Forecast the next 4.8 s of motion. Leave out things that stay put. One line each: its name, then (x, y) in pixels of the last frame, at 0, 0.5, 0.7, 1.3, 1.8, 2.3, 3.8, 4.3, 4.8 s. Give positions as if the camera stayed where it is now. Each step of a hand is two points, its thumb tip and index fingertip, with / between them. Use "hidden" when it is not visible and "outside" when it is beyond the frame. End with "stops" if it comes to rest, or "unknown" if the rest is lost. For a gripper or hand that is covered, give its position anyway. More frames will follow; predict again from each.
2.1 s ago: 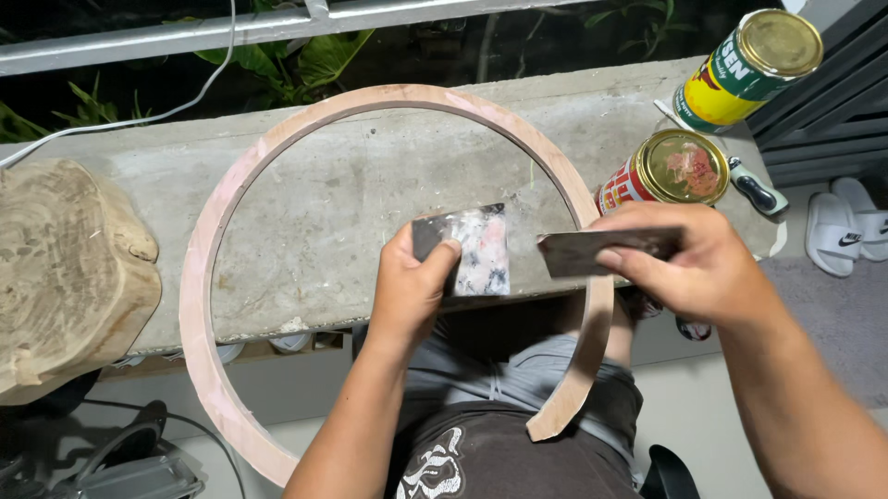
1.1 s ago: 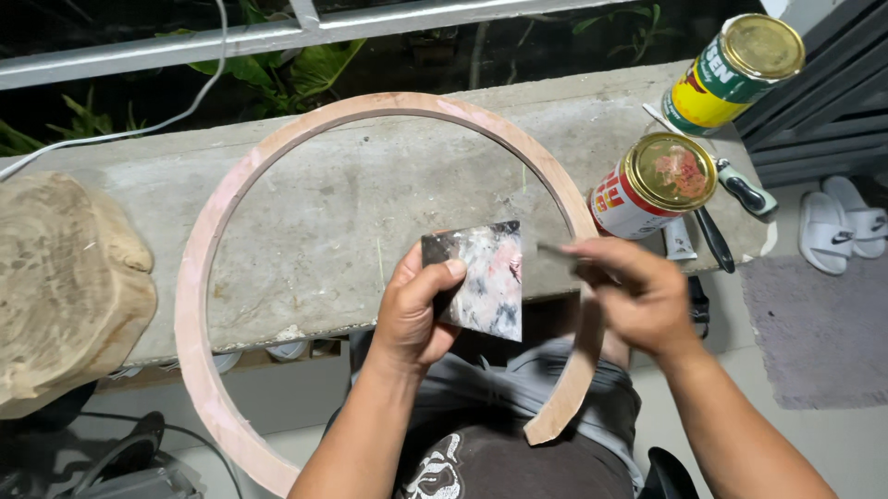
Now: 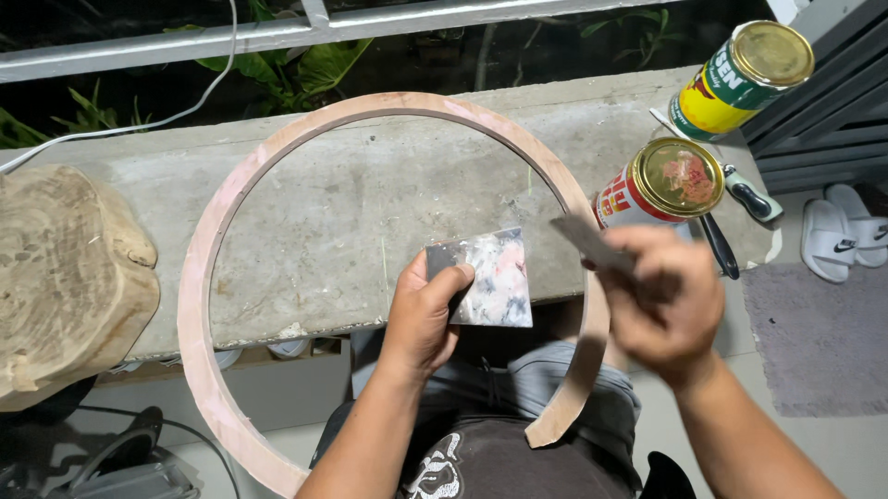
stained metal scraper with dark back: (594, 247) (572, 264) (612, 246) (555, 294) (610, 254) (582, 259) (549, 261) (553, 265) (546, 261)
right hand: (587, 270)/(630, 282) (588, 295)/(567, 253) (607, 254)/(616, 234) (545, 319)/(547, 303) (619, 249)/(636, 207) (592, 251)/(591, 212) (566, 296)/(530, 280) (578, 307)/(539, 290) (567, 297)/(532, 281)

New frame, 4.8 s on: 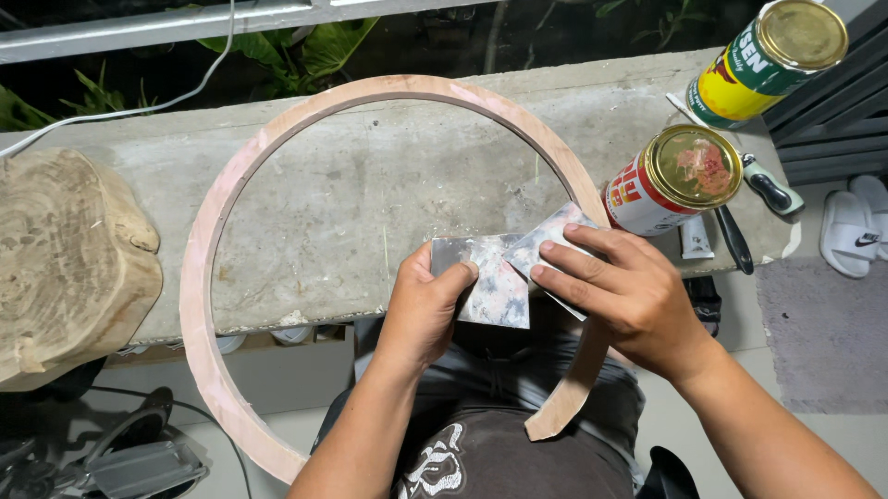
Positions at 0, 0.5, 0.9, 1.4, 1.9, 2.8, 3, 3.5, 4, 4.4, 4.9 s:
C-shaped wooden ring: (394, 86) (394, 86) (394, 86) (394, 86) (394, 86) (394, 86) (394, 86) (394, 86) (394, 86) (356, 82) (402, 56)
metal scraper with pink putty blob: (484, 280) (486, 280) (486, 279) (491, 274) (481, 285) (423, 288) (363, 314) (313, 342) (204, 381) (190, 381) (164, 338)
stained metal scraper with dark back: (554, 252) (556, 254) (557, 255) (546, 256) (555, 245) (604, 267) (577, 288) (436, 210) (358, 180) (393, 130) (427, 117)
left hand: (475, 266)/(475, 250) (476, 266)/(476, 256) (474, 269)/(471, 256) (481, 265)/(472, 252) (469, 278)/(464, 258) (406, 281)/(398, 263) (347, 312)/(341, 299) (296, 341)/(290, 333) (184, 392)/(192, 399) (176, 392)/(195, 411) (150, 344)/(162, 374)
right hand: (575, 290)/(538, 273) (580, 294)/(543, 275) (582, 294)/(545, 275) (563, 299)/(532, 281) (559, 308)/(543, 266) (611, 244)/(623, 223) (584, 266)/(581, 243) (438, 189)/(447, 191) (346, 160)/(347, 152) (378, 113)/(388, 102) (414, 103)/(422, 92)

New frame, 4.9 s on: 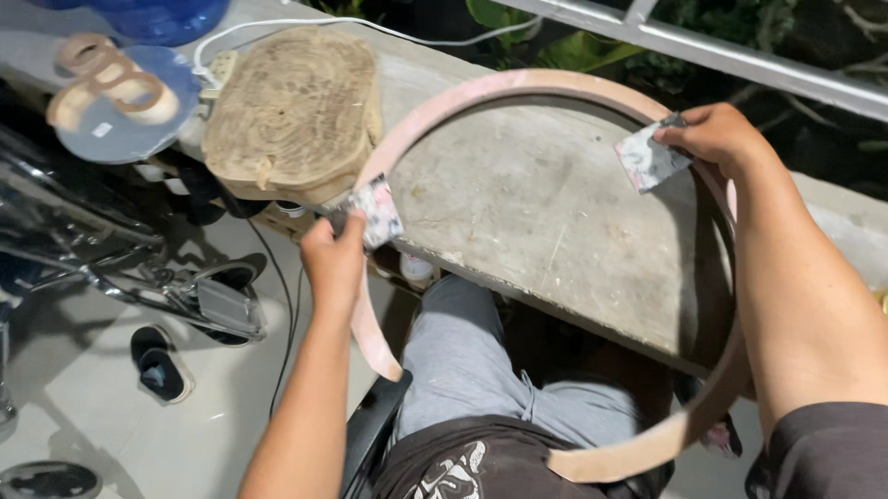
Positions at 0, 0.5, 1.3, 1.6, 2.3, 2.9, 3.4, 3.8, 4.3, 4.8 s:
C-shaped wooden ring: (622, 94) (666, 129) (671, 161) (679, 167) (702, 243) (703, 179) (671, 162) (627, 148) (591, 120) (591, 120)
metal scraper with pink putty blob: (368, 215) (411, 173) (525, 210) (532, 227) (607, 261) (564, 238) (570, 291) (548, 304) (511, 171) (505, 168)
stained metal scraper with dark back: (653, 154) (703, 199) (696, 231) (696, 248) (691, 311) (708, 223) (700, 205) (659, 195) (622, 157) (583, 167)
left hand: (357, 214)/(351, 241) (409, 162)/(402, 172) (519, 195)/(516, 197) (531, 211)/(526, 211) (609, 247)/(600, 243) (570, 223)/(562, 218) (564, 274)/(563, 274) (540, 285)/(543, 288) (506, 151)/(507, 154) (504, 148)/(504, 154)
right hand: (653, 137)/(661, 132) (711, 187)/(735, 198) (718, 217)/(722, 218) (713, 235)/(720, 242) (719, 304)/(719, 311) (728, 208)/(732, 215) (707, 182)/(731, 195) (669, 172)/(684, 190) (642, 141)/(641, 139) (592, 167)/(606, 169)

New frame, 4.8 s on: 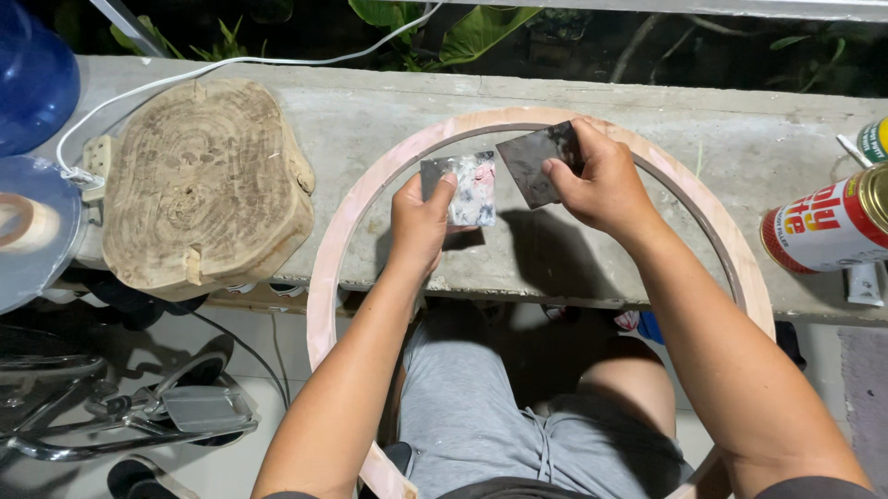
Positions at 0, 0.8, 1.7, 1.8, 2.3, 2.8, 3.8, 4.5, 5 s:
metal scraper with pink putty blob: (461, 190) (481, 195) (435, 204) (437, 210) (433, 212) stops
stained metal scraper with dark back: (540, 164) (535, 180) (500, 173) (502, 132) (483, 110) (476, 111) (439, 144) (505, 115) (495, 105)
left hand: (454, 170)/(455, 176) (468, 182)/(472, 184) (424, 189)/(426, 187) (425, 193)/(433, 199) (421, 195)/(411, 218) (414, 195)/(425, 198) stops
right hand: (549, 161)/(564, 160) (547, 186)/(557, 176) (527, 194)/(499, 172) (520, 136)/(498, 117) (482, 114)/(482, 112) (464, 127)/(491, 122) (444, 141)/(449, 135) (515, 115)/(504, 118) (484, 125)/(495, 114)

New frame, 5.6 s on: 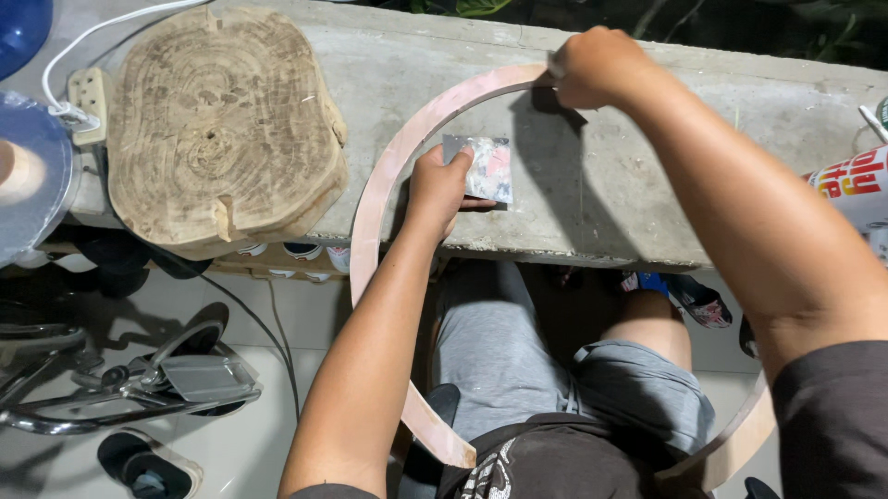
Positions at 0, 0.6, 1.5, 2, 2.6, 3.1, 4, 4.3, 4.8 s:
metal scraper with pink putty blob: (479, 168) (479, 169) (510, 103) (524, 121) (503, 143) (495, 159) stops
stained metal scraper with dark back: (558, 83) (578, 61) (633, 120) (620, 127) (610, 121) (588, 59) (560, 65) (534, 66) (488, 92)
left hand: (469, 149)/(477, 146) (471, 149)/(479, 146) (488, 86)/(488, 82) (512, 105)/(515, 88) (489, 126)/(494, 122) (481, 141)/(486, 153) (482, 143)/(481, 161) (480, 141)/(484, 155) (473, 152)/(476, 155)
right hand: (577, 86)/(563, 79) (591, 56)/(576, 63) (639, 136)/(616, 106) (636, 134)/(601, 115) (630, 132)/(602, 112) (569, 65)/(586, 62) (565, 70)/(571, 75) (541, 73)/(550, 67) (493, 84)/(500, 74)

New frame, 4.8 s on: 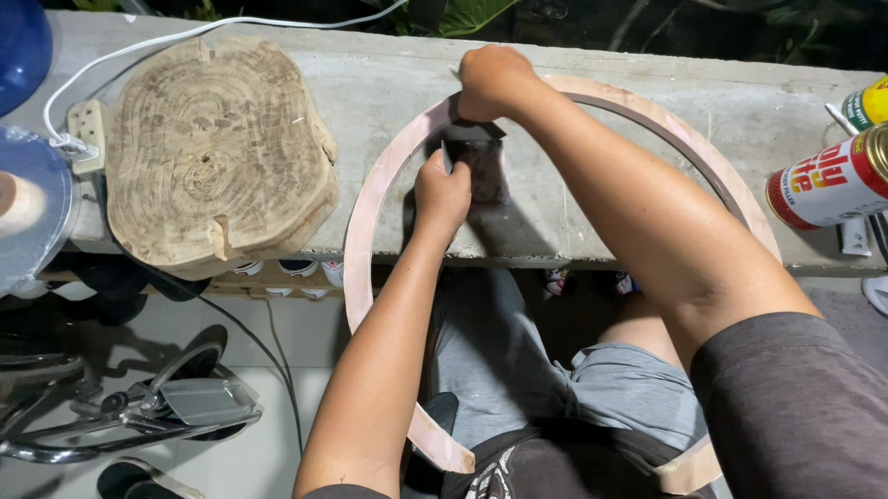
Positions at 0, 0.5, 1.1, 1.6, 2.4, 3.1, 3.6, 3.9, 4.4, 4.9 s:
metal scraper with pink putty blob: (476, 171) (477, 172) (476, 175) (420, 204) (482, 172) (483, 172) (483, 175) stops
stained metal scraper with dark back: (469, 108) (574, 69) (550, 90) (500, 126) (565, 88) (596, 66) (502, 88) (539, 124) (525, 178) (511, 185)
left hand: (457, 166)/(460, 168) (462, 155)/(467, 162) (463, 158)/(467, 153) (412, 188)/(410, 182) (470, 158)/(472, 152) (472, 158)/(473, 156) (470, 160)/(473, 156) (466, 161)/(467, 158) (458, 167)/(466, 163) (459, 161)/(466, 157)
right hand: (472, 101)/(479, 91) (581, 70)/(565, 71) (550, 91)/(552, 86) (499, 123)/(503, 120) (603, 101)/(567, 77) (602, 92)/(609, 91) (519, 96)/(518, 90) (556, 136)/(524, 117) (539, 171)/(513, 163) (527, 181)/(504, 179)

